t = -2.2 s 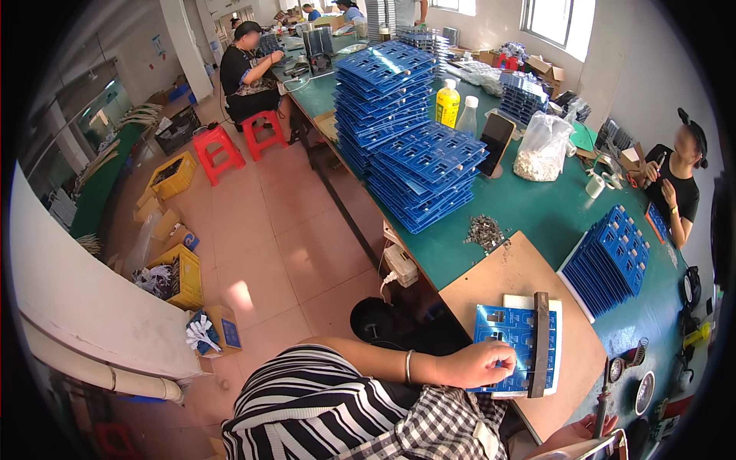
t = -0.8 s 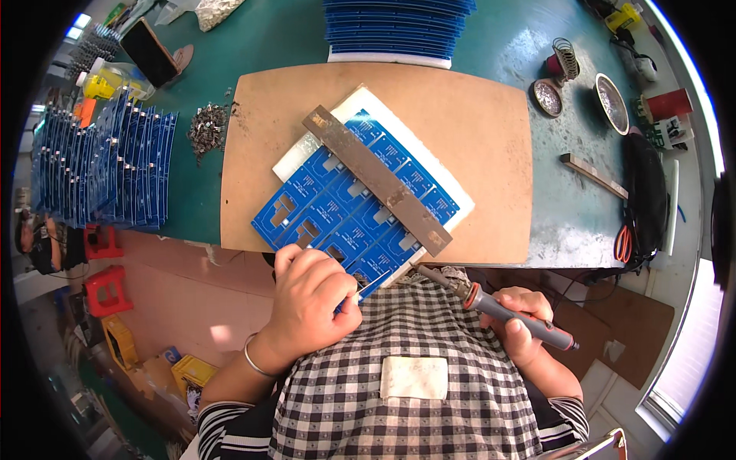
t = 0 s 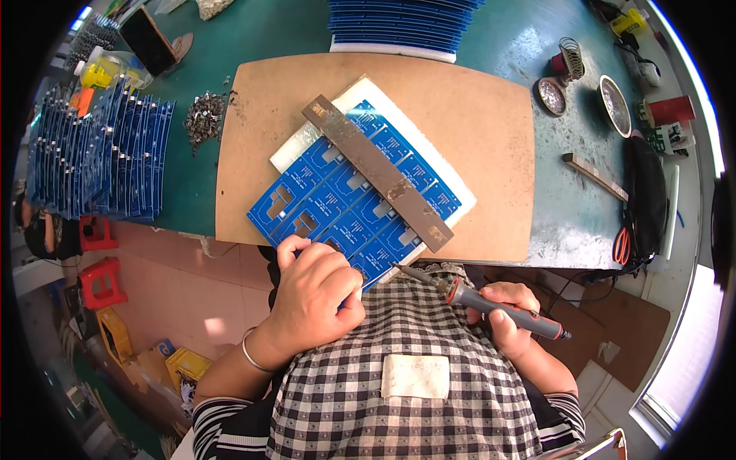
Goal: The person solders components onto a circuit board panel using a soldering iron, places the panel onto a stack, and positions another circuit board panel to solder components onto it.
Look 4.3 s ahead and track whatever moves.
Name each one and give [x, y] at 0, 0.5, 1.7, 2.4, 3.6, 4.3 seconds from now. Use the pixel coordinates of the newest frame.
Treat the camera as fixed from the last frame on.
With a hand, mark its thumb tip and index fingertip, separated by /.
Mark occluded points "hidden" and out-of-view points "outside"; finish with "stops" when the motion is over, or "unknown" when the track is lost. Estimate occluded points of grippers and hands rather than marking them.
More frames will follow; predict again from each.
grey and orange soldering iron: [480, 302] [477, 300] [477, 294] [473, 287] [463, 279] [456, 247]
thin solder wire: [376, 279] [379, 278] [381, 264] [379, 257] [366, 248] [384, 279]
left hand: [346, 291]/[346, 292] [352, 287]/[352, 289] [357, 280]/[360, 280] [357, 268]/[359, 270] [351, 252]/[348, 260] [376, 293]/[366, 286]
right hand: [491, 317]/[483, 293] [490, 314]/[482, 292] [487, 307]/[481, 285] [484, 299]/[476, 279] [472, 292]/[466, 269] [446, 314]/[451, 271]

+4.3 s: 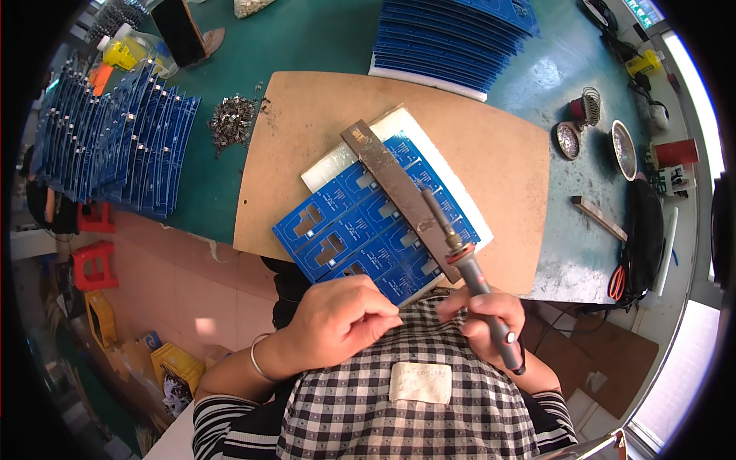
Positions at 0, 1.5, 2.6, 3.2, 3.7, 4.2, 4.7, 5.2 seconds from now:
grey and orange soldering iron: [474, 279] [473, 288] [487, 287] [461, 275] [460, 271] [480, 271] [462, 266] [462, 263]
thin solder wire: [405, 305] [366, 273] [354, 261] [357, 253] [357, 247] [356, 249] [361, 239] [361, 236]
left hand: [395, 316]/[389, 310] [343, 285]/[340, 286] [328, 272]/[328, 274] [332, 268]/[334, 268] [334, 259]/[336, 260] [335, 263]/[336, 263] [337, 253]/[340, 255] [341, 248]/[342, 250]
right hand: [459, 339]/[469, 301] [493, 296]/[478, 279] [507, 296]/[489, 277] [474, 286]/[463, 266] [472, 279]/[460, 261] [495, 282]/[479, 264] [476, 276]/[464, 258] [476, 272]/[467, 254]

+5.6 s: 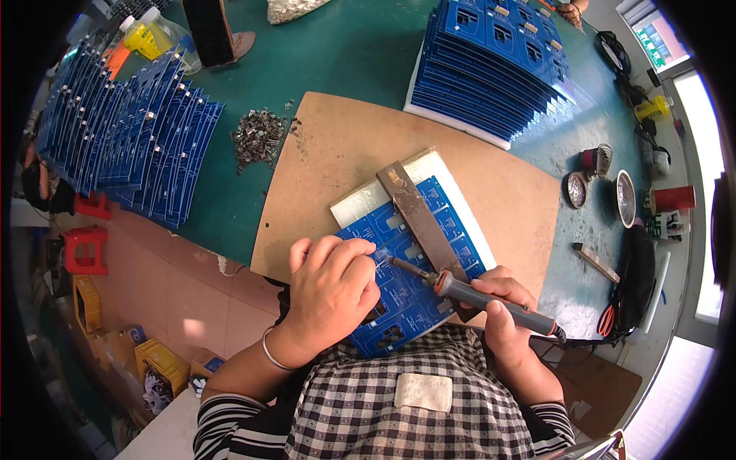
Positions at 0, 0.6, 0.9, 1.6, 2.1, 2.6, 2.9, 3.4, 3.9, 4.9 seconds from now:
grey and orange soldering iron: [473, 297] [454, 278] [457, 266] [472, 292] [466, 290] [468, 288] [476, 284] [468, 282] [464, 278] [507, 266]
thin solder wire: [382, 263] [423, 336] [406, 317] [364, 271] [368, 266] [370, 262] [371, 260] [371, 256] [367, 250] hidden
left hand: [361, 274]/[364, 277] [400, 330]/[396, 326] [382, 322]/[378, 318] [337, 284]/[341, 282] [341, 281]/[345, 280] unknown
right hand: [485, 307]/[474, 289] [431, 349]/[454, 316] [424, 315]/[440, 305] [486, 304]/[474, 285] [481, 303]/[470, 285] [481, 298]/[471, 279] [492, 295]/[481, 275] [482, 291]/[472, 274] [480, 287]/[469, 268] [526, 301]/[516, 252]

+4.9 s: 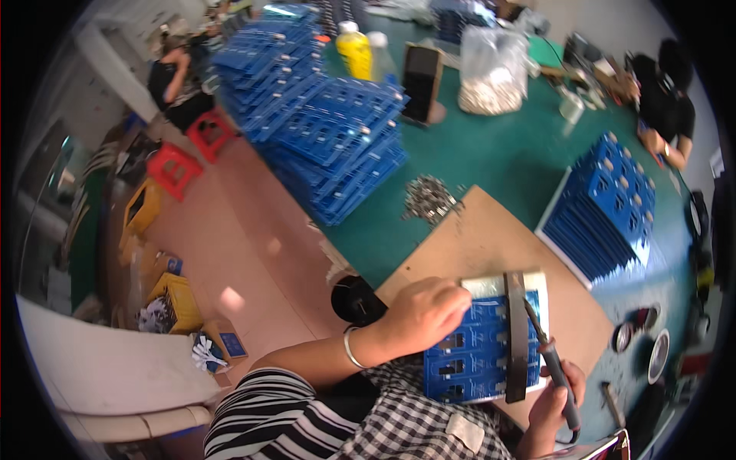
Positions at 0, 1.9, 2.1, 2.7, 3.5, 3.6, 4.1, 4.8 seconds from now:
grey and orange soldering iron: [554, 368] [578, 342] [571, 341] [567, 345] [563, 343] [563, 342] [562, 337] [566, 352]
left hand: [461, 305]/[463, 300] [492, 299]/[501, 298] [495, 298]/[502, 298] [495, 301]/[505, 301] [494, 299]/[504, 300] [494, 299]/[504, 298] [497, 293]/[506, 294] [500, 307]/[507, 307]
right hand: [558, 395]/[563, 362] [591, 348]/[580, 339] [582, 347]/[572, 336] [578, 349]/[566, 342] [572, 345]/[562, 338] [572, 344]/[561, 337] [571, 339]/[560, 332] [577, 356]/[565, 348]

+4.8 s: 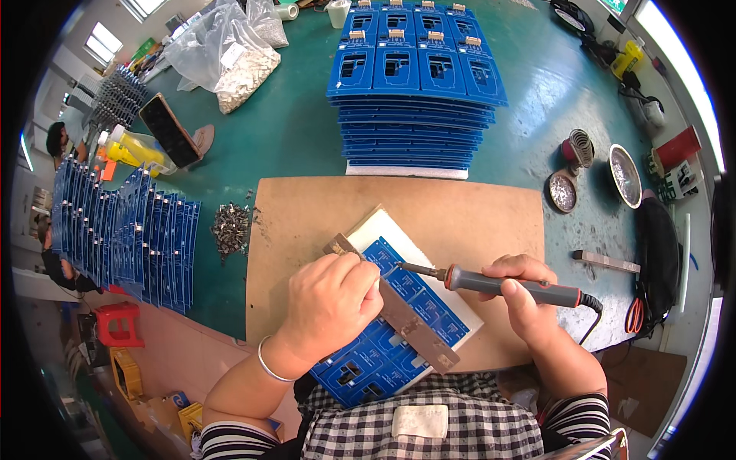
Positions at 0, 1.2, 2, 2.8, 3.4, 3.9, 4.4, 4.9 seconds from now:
grey and orange soldering iron: [486, 284] [494, 280] [501, 304] [494, 299] [496, 300] [507, 310] stops
thin solder wire: [389, 273] [374, 273] hidden [402, 285] [395, 289] [409, 298] stops
right hand: [502, 284]/[487, 275] [514, 281]/[494, 271] [517, 306]/[501, 295] [507, 301]/[493, 291] [508, 301]/[496, 294] [525, 311]/[508, 302] [515, 313]/[500, 303] [517, 311]/[501, 302]

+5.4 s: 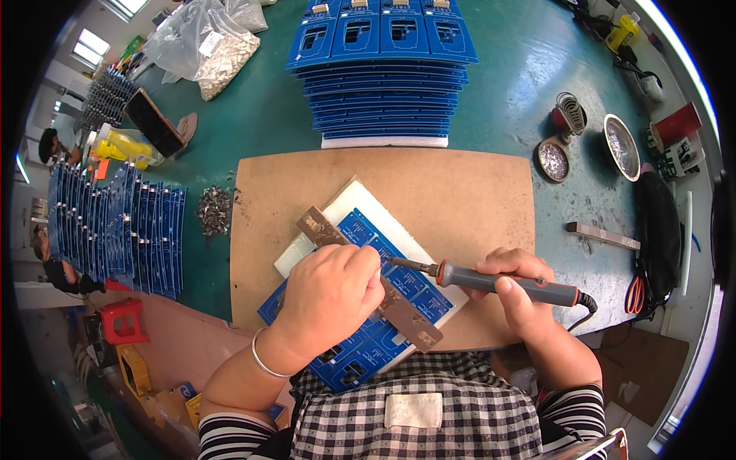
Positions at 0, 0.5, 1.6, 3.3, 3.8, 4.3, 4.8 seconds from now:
grey and orange soldering iron: [480, 282] [490, 280] [513, 300] [503, 299] [498, 293] [516, 310] [506, 312]
thin solder wire: [384, 263] [375, 268] [395, 293] [403, 284] [400, 275] [412, 296] [411, 294]
left hand: [364, 275]/[365, 273] [352, 274]/[356, 271] [374, 294]/[373, 295] [381, 291]/[381, 290] [378, 284]/[380, 283] [386, 301]/[385, 303] [389, 298]/[390, 297]
right hand: [493, 281]/[479, 272] [507, 282]/[491, 270] [532, 303]/[515, 289] [516, 300]/[501, 289] [510, 295]/[495, 284] [531, 311]/[515, 297] [519, 313]/[503, 301]

